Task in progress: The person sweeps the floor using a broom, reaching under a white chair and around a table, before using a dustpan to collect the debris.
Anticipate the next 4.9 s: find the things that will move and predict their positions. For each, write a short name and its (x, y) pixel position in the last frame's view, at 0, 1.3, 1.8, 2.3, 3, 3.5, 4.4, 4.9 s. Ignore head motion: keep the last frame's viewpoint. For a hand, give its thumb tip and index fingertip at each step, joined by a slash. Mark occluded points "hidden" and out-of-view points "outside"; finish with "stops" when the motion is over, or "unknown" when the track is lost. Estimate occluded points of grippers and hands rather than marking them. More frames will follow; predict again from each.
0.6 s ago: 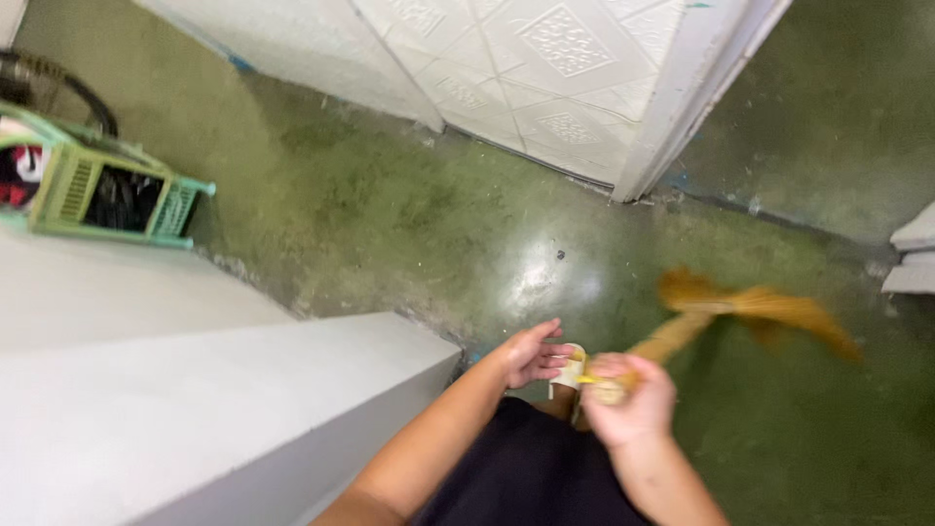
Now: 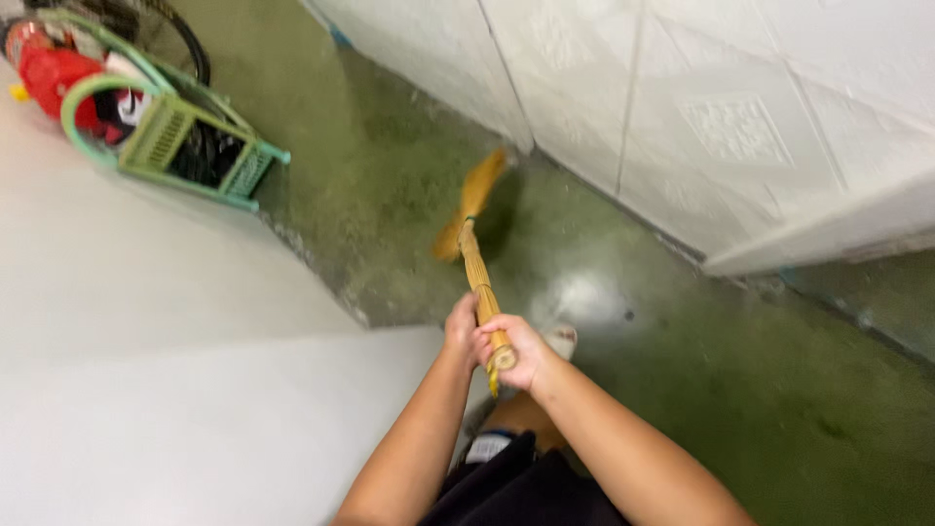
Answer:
yellow straw broom: (470, 245) (653, 284) (503, 293) (683, 393) outside (768, 408) (824, 466) (827, 475)
left hand: (477, 291)/(479, 289) (492, 249)/(487, 243) (468, 333)/(460, 323) (506, 365)/(497, 350) (641, 378)/(637, 359) (728, 323)/(727, 308) (832, 349)/(827, 335) (776, 361)/(772, 348)
right hand: (487, 327)/(484, 332) (496, 318)/(498, 320) (510, 348)/(513, 351) (515, 453)/(517, 457) (708, 495)/(713, 503) (753, 485)/(724, 466) (766, 468)/(768, 474) (765, 478)/(765, 484)

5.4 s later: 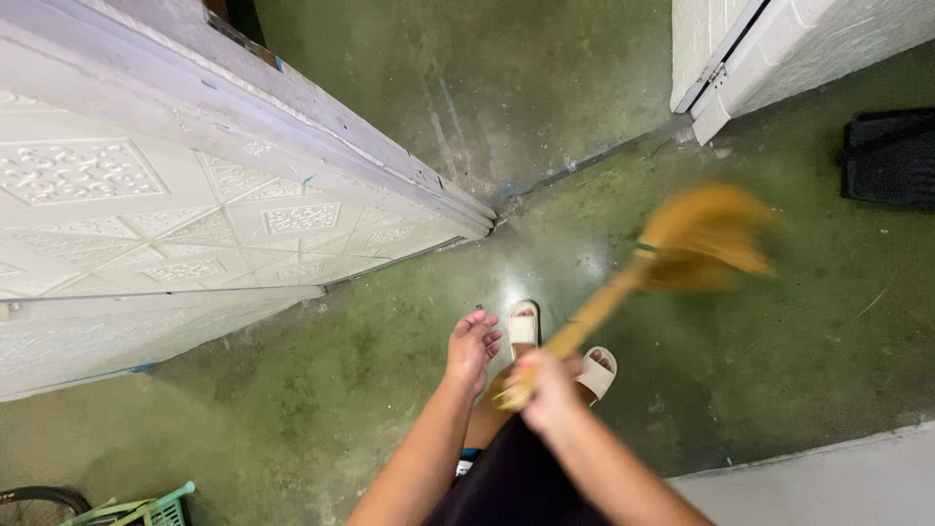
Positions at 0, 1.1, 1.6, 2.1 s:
yellow straw broom: (633, 273) (572, 137) (708, 171) (760, 282)
left hand: (486, 325)/(483, 315) (489, 197)/(491, 189) (536, 205)/(536, 198) (637, 248)/(635, 237)
right hand: (521, 359)/(529, 355) (595, 180)/(594, 184) (547, 256)/(554, 256) (769, 309)/(777, 319)

